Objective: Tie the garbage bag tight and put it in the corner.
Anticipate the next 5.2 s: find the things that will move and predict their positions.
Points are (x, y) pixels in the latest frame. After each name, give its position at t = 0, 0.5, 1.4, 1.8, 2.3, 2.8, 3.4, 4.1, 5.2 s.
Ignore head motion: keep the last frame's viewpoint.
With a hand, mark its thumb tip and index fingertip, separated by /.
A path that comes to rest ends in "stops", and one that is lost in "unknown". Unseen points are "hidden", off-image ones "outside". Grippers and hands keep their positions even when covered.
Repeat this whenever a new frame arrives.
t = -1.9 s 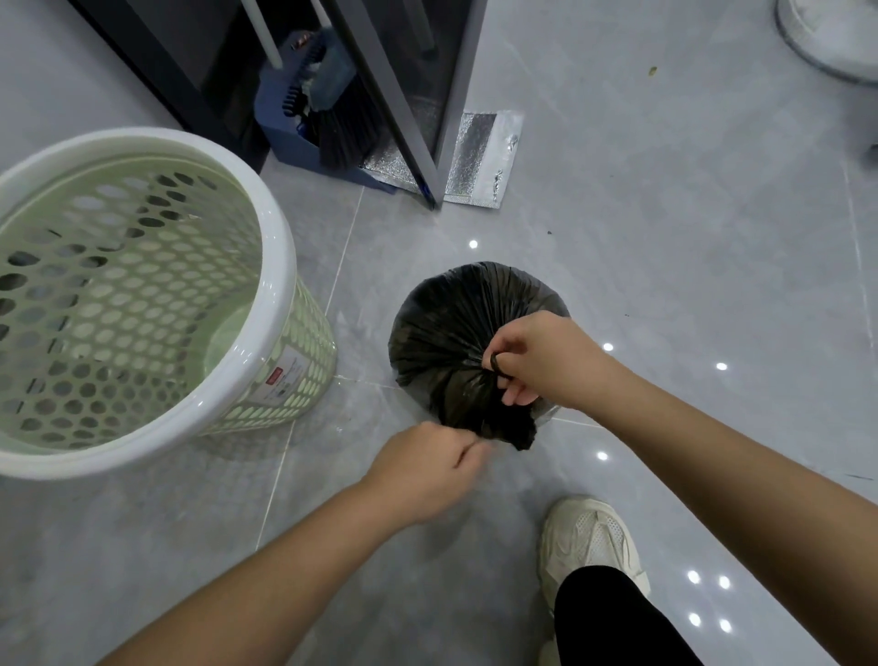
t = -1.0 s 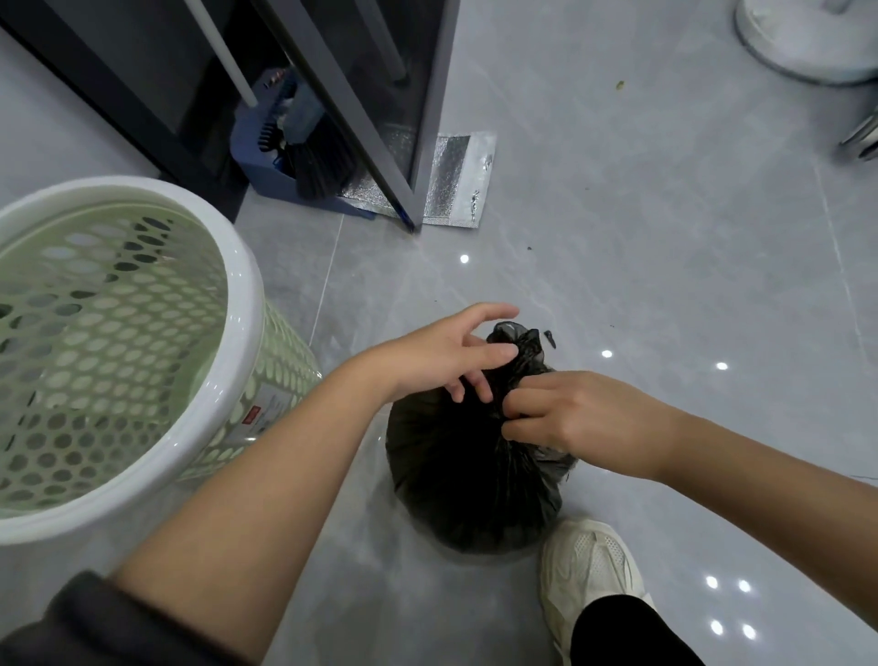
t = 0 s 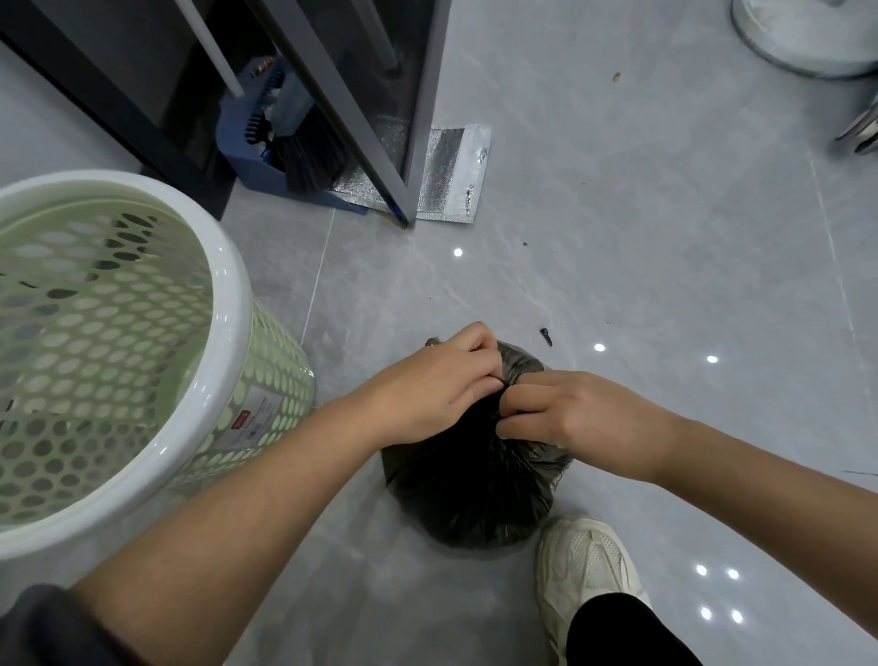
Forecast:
black garbage bag: (473, 450) (499, 459) (474, 438) (475, 438) (480, 432) (489, 424) (468, 401) (447, 408) (473, 381)
left hand: (499, 380)/(489, 388) (484, 367)/(486, 377) (484, 393)/(492, 372) (481, 373)/(476, 400) (476, 377)/(479, 405) (459, 363)/(455, 361) (494, 388)/(500, 391) (499, 381)/(502, 391) (512, 377)/(508, 380)
right hand: (535, 415)/(503, 430) (510, 400)/(499, 398) (506, 397)/(494, 385) (503, 395)/(488, 390) (502, 391)/(490, 379) (516, 381)/(510, 381) (509, 385)/(502, 379) (512, 387)/(509, 400) (523, 381)/(520, 389)

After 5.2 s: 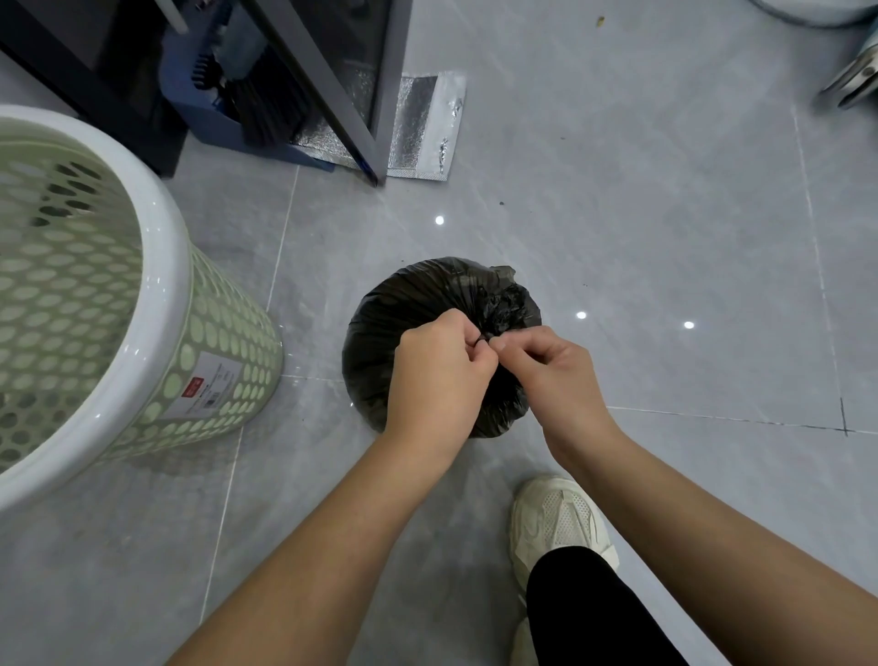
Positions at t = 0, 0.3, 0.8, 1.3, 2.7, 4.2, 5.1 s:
left hand: (482, 338)/(478, 342) (473, 344)/(476, 343) (453, 339)/(460, 339) (435, 351)/(440, 346) unknown
right hand: (494, 342)/(490, 350) (493, 344)/(482, 351) (495, 364)/(495, 364) (512, 365)/(506, 359) unknown

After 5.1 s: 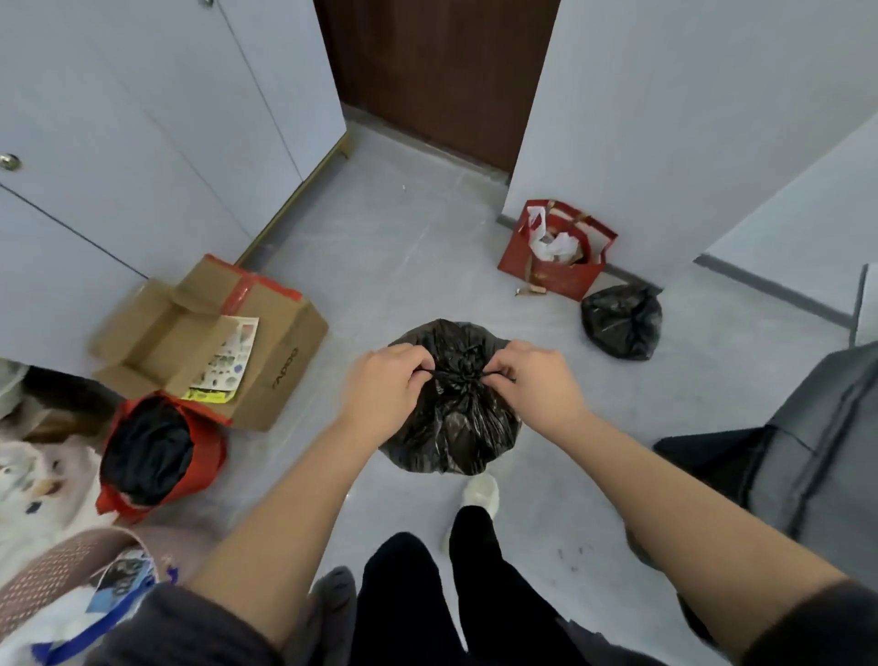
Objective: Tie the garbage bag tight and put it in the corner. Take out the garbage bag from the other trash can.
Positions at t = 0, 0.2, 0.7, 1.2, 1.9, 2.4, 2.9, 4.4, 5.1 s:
black garbage bag: (451, 398) (496, 323) (545, 255) (554, 299) (564, 310) (561, 318) (561, 318) (561, 318) hidden
left hand: (423, 372)/(427, 370) (476, 296)/(479, 295) (542, 233)/(541, 235) (552, 288)/(551, 288) (548, 318)/(555, 303) (549, 311)/(555, 297) (565, 279)/(574, 247) outside outside
right hand: (484, 380)/(485, 380) (529, 304)/(529, 305) (577, 241)/(572, 245) (575, 296)/(572, 297) (574, 325)/(577, 308) (572, 323)/(573, 308) (597, 299)/(604, 273) outside outside

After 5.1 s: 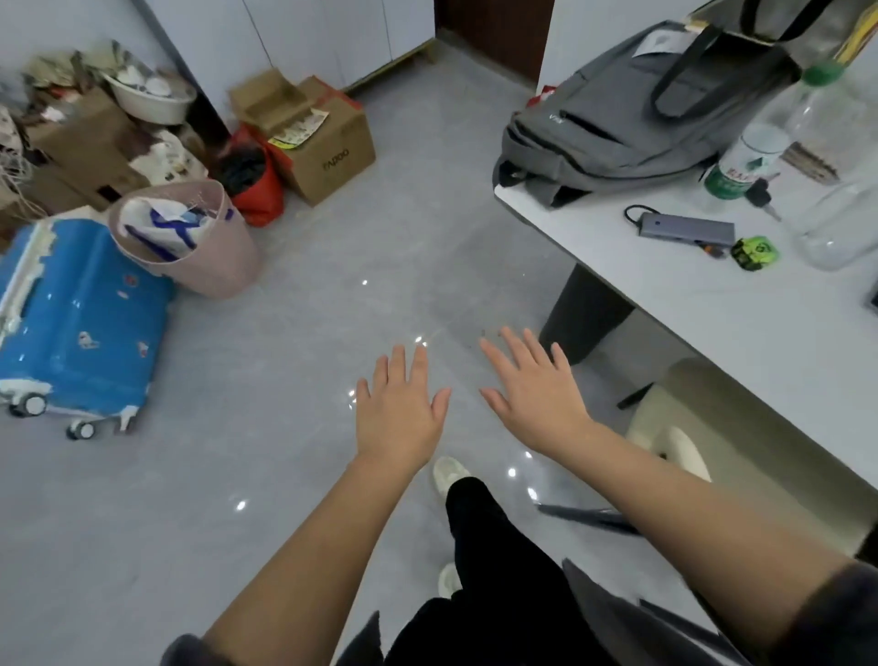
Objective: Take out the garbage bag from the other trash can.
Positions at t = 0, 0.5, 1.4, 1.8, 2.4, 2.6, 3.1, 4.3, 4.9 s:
left hand: (443, 385)/(416, 343) (616, 597)/(561, 534) outside outside outside outside outside outside outside
right hand: (482, 385)/(486, 336) (643, 573)/(625, 503) outside outside outside outside outside outside outside

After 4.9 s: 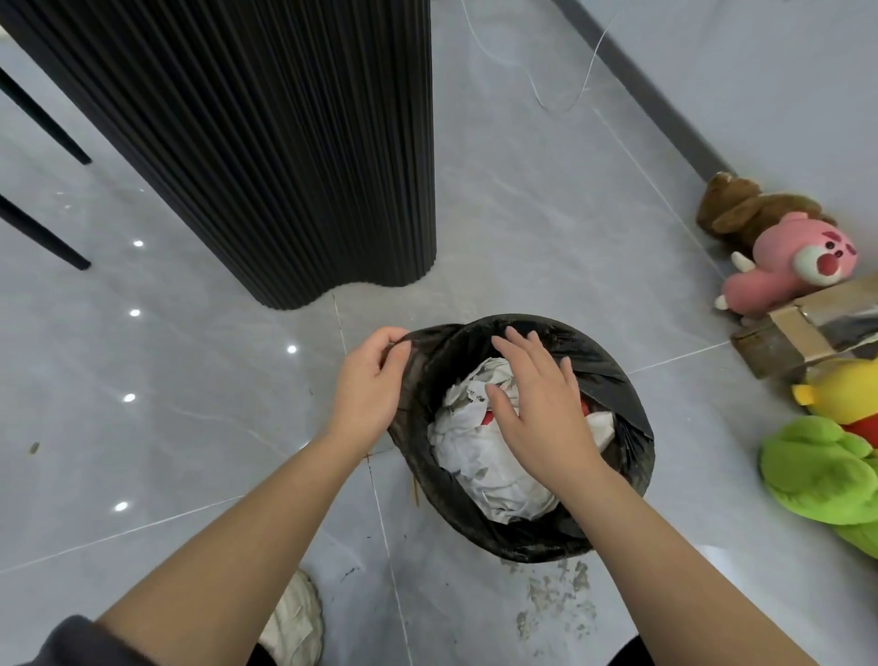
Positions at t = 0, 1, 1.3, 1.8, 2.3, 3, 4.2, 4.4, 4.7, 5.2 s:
black garbage bag with paper waste: (513, 439) (492, 434) (493, 442) (498, 449) (483, 418) (490, 437) (542, 425) (572, 421) (592, 398) (644, 380)
left hand: (403, 340)/(421, 348) (363, 338)/(377, 354) (405, 367)/(399, 396) (377, 437)/(381, 447) (375, 372)/(387, 377) (413, 376)/(415, 377) (430, 425)/(420, 430) (461, 425)/(451, 429) (476, 408)/(470, 411) (496, 417)/(491, 423)
right hand: (493, 380)/(494, 334) (529, 313)/(535, 314) (555, 342)/(589, 365) (638, 400)/(640, 423) (616, 332)/(591, 314) (461, 413)/(451, 353) (455, 353)/(504, 388) (535, 312)/(585, 356) (596, 246)/(627, 315) (719, 137)/(711, 234)

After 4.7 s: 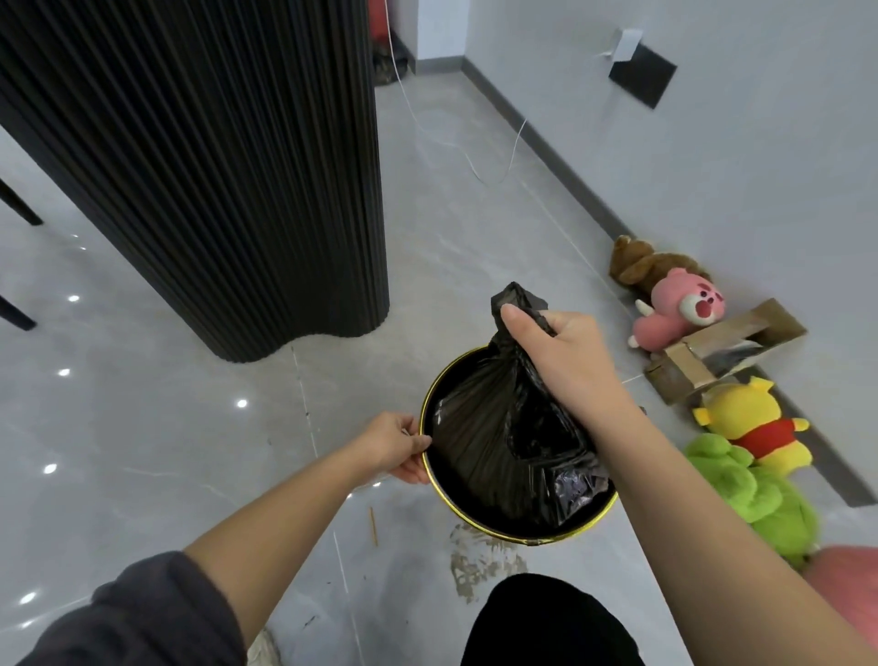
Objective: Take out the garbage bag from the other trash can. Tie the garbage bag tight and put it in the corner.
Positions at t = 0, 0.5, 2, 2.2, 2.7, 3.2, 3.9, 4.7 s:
black garbage bag with paper waste: (519, 426) (565, 412) (313, 505) (310, 512) (296, 503) (293, 510) (296, 531) (285, 549)
left hand: (425, 442)/(419, 444) (443, 448)/(438, 454) (332, 517)/(321, 469) (252, 497)/(285, 476) (281, 472)/(280, 466) (262, 448)/(279, 450) (285, 483)/(287, 492) (271, 461)/(280, 452)
right hand: (500, 307)/(529, 356) (560, 242)/(571, 299) (296, 417)/(323, 452) (303, 429)/(314, 465) (308, 435)/(325, 463) (313, 482)/(355, 384) (343, 421)/(325, 439) (301, 439)/(293, 466)

